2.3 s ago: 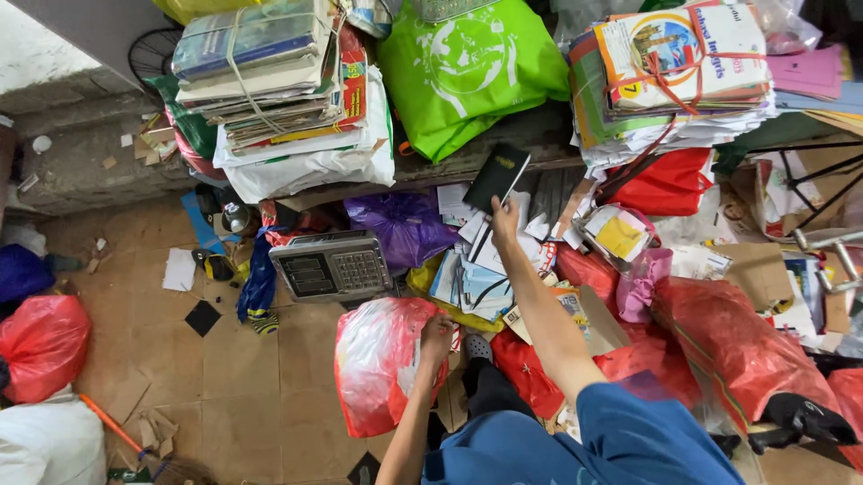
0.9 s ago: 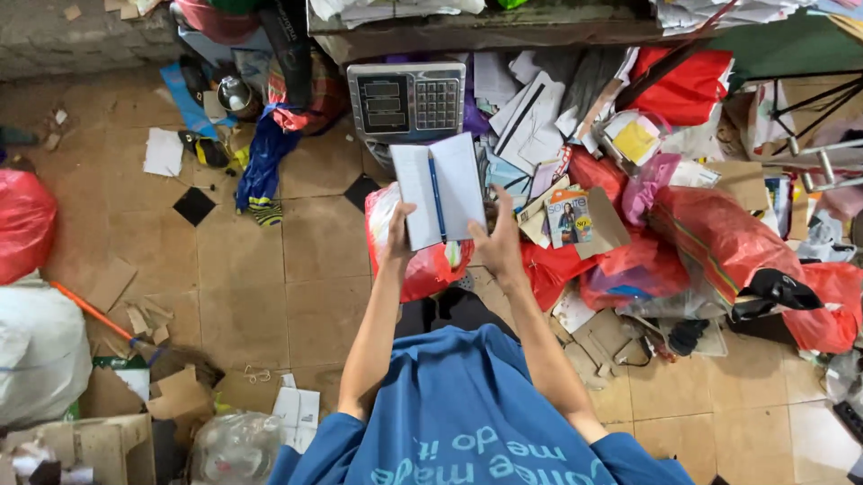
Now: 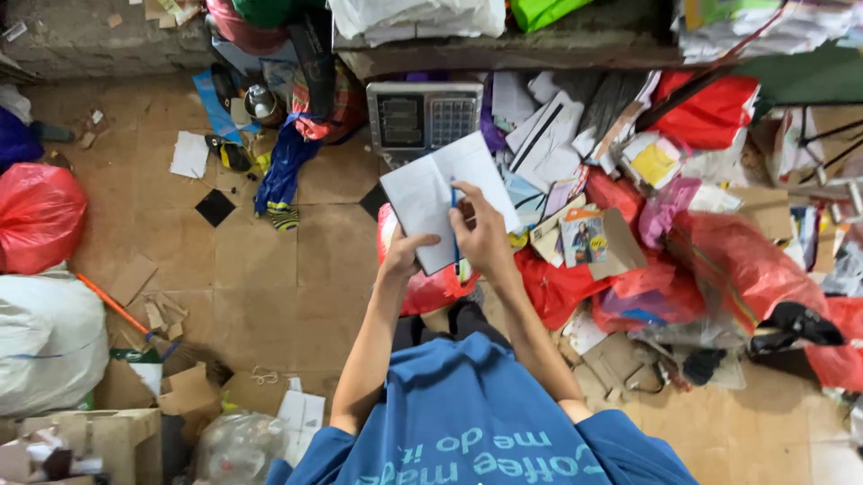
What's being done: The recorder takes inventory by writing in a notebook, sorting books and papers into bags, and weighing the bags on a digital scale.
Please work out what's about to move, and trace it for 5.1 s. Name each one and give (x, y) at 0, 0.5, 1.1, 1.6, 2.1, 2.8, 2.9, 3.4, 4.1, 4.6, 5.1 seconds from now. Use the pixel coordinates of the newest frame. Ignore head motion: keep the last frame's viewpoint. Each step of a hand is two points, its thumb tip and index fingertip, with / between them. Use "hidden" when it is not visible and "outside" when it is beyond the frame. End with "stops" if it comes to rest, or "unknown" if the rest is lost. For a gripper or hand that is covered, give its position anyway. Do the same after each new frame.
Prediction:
black-covered lined notebook: (448, 202) (452, 198) (473, 190) (484, 172) (475, 188) (465, 201) (468, 206) (467, 201) (461, 200) (463, 197) (455, 197)
blue pencil: (456, 226) (450, 207) (516, 183) (503, 210) (488, 247) (479, 243) (483, 243) (478, 241) (487, 250) (487, 243) (478, 234)
left hand: (435, 242)/(435, 210) (423, 243)/(431, 213) (449, 232)/(455, 197) (460, 211)/(457, 183) (444, 233)/(443, 194) (437, 206)/(444, 205) (437, 206)/(441, 210) (443, 213)/(453, 215) (391, 233)/(435, 221) (400, 227)/(433, 227) (395, 225)/(432, 207)
right hand: (452, 213)/(453, 188) (441, 189)/(453, 189) (507, 157)/(483, 140) (466, 175)/(461, 158) (433, 210)/(446, 213) (424, 209)/(437, 215) (427, 207)/(440, 213) (416, 223)/(432, 226) (434, 198)/(446, 214) (426, 217)/(444, 223) (413, 217)/(433, 223)

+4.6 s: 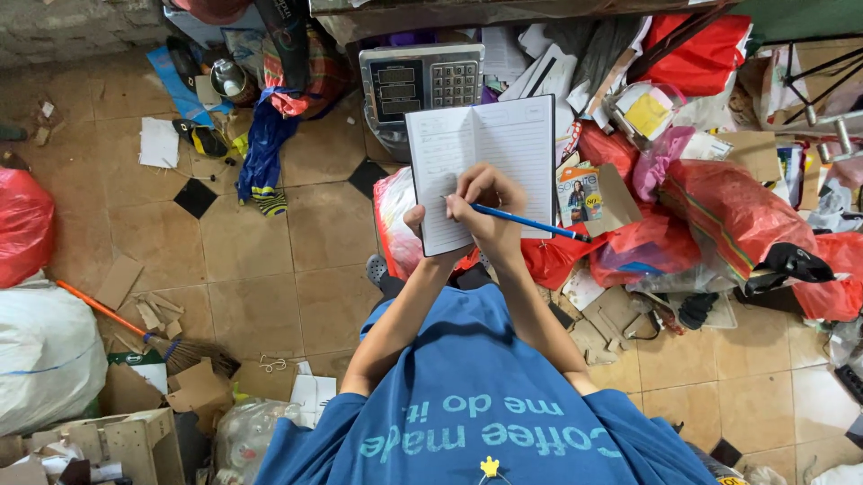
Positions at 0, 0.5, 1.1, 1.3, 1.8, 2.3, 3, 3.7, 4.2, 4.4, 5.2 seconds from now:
blue pencil: (520, 221) (508, 212) (505, 208) (504, 209) (507, 209) (504, 207) (504, 212) (510, 215) (510, 216) (509, 218) (527, 223)
left hand: (416, 208)/(449, 205) (412, 206)/(448, 184) (411, 207)/(449, 185) (411, 208)/(449, 187) (414, 207)/(454, 182) (409, 205)/(447, 186) (410, 207)/(450, 174) (412, 213)/(444, 207) (411, 213)/(446, 202) (410, 213)/(445, 201) (414, 207)/(456, 195)
right hand: (453, 197)/(473, 203) (437, 198)/(459, 203) (437, 196)/(459, 203) (436, 196)/(460, 203) (437, 195)/(461, 203) (435, 196)/(457, 203) (435, 197)/(459, 207) (441, 197)/(466, 208) (443, 198)/(466, 210) (443, 198)/(466, 210) (454, 202)/(478, 205)

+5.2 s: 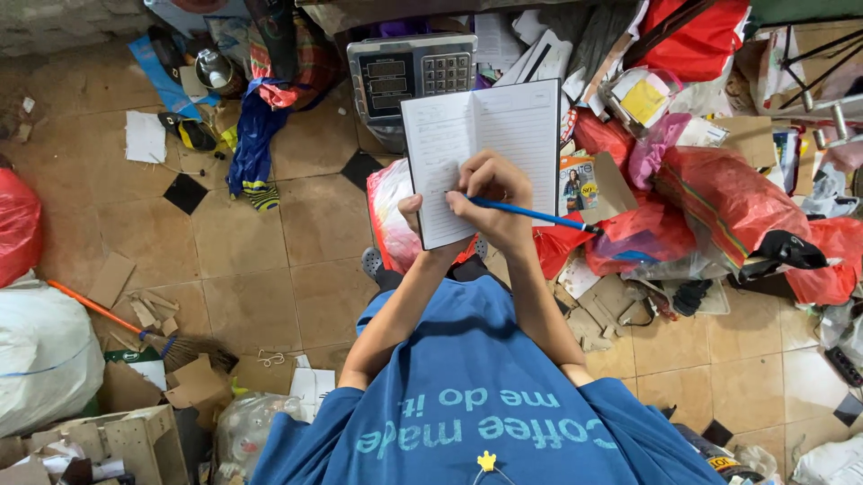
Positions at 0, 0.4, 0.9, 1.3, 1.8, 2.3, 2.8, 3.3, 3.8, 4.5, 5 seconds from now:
blue pencil: (527, 213) (537, 207) (532, 193) (525, 217) (534, 214) (531, 204) (526, 199) (536, 196) stops
left hand: (411, 196)/(453, 184) (411, 193)/(456, 158) (406, 187)/(451, 154) (441, 200)/(471, 159) (459, 200)/(476, 181) (451, 199)/(477, 178) (444, 202)/(468, 175) stops
right hand: (453, 191)/(477, 195) (456, 191)/(477, 193) (456, 186)/(476, 188) (459, 178)/(480, 181) (467, 176)/(488, 179) (451, 185)/(475, 187) (453, 179)/(474, 185) (458, 182)/(481, 189) stops

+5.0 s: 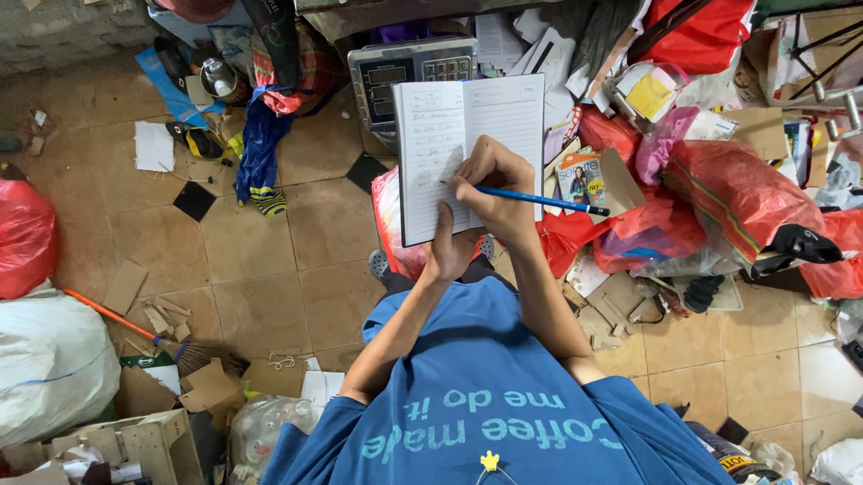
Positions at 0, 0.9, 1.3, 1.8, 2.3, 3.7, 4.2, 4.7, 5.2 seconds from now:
blue pencil: (527, 198) (529, 216) (529, 209) (526, 211) (524, 210) (519, 210) (522, 211) stops

